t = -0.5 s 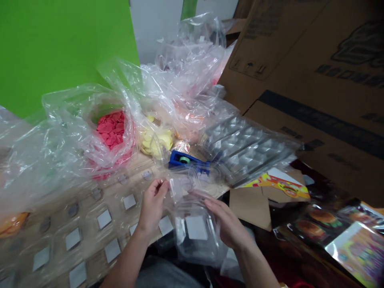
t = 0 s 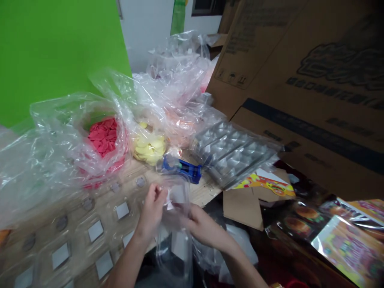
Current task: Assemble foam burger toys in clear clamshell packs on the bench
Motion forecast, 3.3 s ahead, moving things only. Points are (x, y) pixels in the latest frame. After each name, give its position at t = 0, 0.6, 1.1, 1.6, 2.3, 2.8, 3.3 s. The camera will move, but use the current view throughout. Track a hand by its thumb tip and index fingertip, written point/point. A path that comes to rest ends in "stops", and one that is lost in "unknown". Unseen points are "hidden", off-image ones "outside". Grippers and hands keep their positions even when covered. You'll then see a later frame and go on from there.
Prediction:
blue tape dispenser: (182, 170) (174, 168) (242, 134) stops
clear clamshell pack: (176, 216) (142, 218) (150, 213) (171, 174) (173, 178) (185, 173) (199, 168)
clear clamshell pack: (177, 226) (145, 224) (152, 225) (179, 215) (212, 202) (236, 214) (249, 233)
left hand: (167, 187)/(162, 192) (133, 189)/(137, 185) (144, 189)/(140, 193) (161, 177)/(158, 183) (164, 180)/(160, 171) (170, 171)/(171, 155) (192, 150)/(195, 151)
right hand: (174, 215)/(162, 210) (178, 178)/(178, 165) (232, 132)/(245, 130) unknown

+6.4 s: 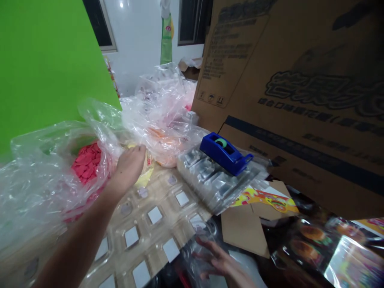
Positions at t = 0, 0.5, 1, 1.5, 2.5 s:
stack of round stickers: (146, 160) (191, 155) stops
clear clamshell pack: (207, 258) (209, 264) (188, 275) outside hidden
left hand: (142, 151)/(146, 155) (186, 142)/(186, 140) (169, 233)/(159, 200) (137, 255)/(133, 225) outside

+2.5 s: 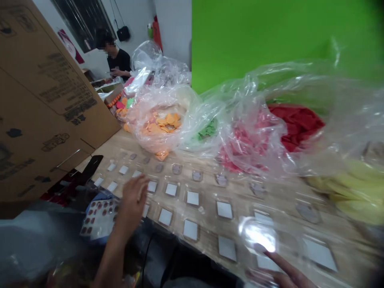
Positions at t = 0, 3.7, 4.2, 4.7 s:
clear clamshell pack: outside outside (380, 277) (354, 266)
left hand: (144, 190)/(148, 185) outside/(383, 287) outside outside

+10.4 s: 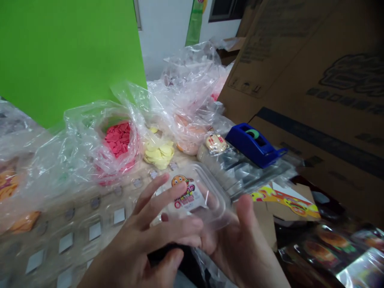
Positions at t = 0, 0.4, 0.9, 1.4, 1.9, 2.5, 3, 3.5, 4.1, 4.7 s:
clear clamshell pack: (191, 198) (180, 194) (198, 170) (196, 173) (192, 171) (194, 173) (199, 173) (201, 172) (202, 171) (197, 175)
clear clamshell pack: hidden hidden hidden hidden hidden hidden hidden (211, 125) (248, 104) hidden
left hand: (164, 228)/(196, 218) (179, 212)/(172, 174) (187, 153)/(189, 157) (188, 155)/(183, 151) (189, 132)/(187, 135) (179, 144)/(177, 149) (212, 123)/(209, 124) (224, 117)/(223, 119) (221, 94)/(221, 97) (166, 137)/(169, 139)
right hand: (240, 191)/(187, 181) (209, 196)/(181, 185) (210, 183)/(209, 176) (198, 186)/(196, 183) (183, 178)/(185, 169) (188, 170)/(187, 162) (201, 185)/(196, 177) (204, 181)/(198, 174) (217, 184)/(211, 177) (205, 191)/(199, 184)

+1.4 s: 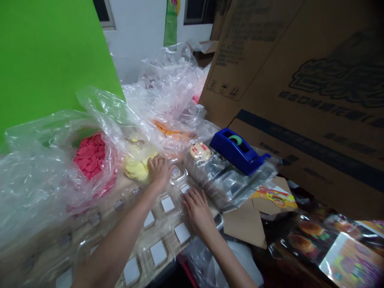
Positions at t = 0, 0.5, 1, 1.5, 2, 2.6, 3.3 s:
clear clamshell pack: hidden hidden hidden hidden (194, 131) (227, 109) hidden
left hand: (173, 165)/(168, 161) (171, 142)/(169, 144) (161, 156)/(160, 161) (194, 130)/(192, 131) (205, 124)/(205, 125) (199, 101)/(200, 105) (142, 157)/(147, 157)
right hand: (186, 200)/(183, 196) (169, 193)/(171, 181) (174, 183)/(172, 175) (188, 202)/(182, 193) (190, 199)/(183, 191) (204, 201)/(197, 193) (194, 206)/(187, 198)

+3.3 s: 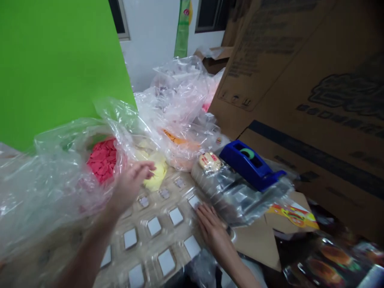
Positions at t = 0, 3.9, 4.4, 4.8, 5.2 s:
left hand: (152, 167)/(157, 166) (165, 155)/(167, 157) (165, 155)/(167, 157) (165, 152)/(169, 151) (166, 149)/(161, 140)

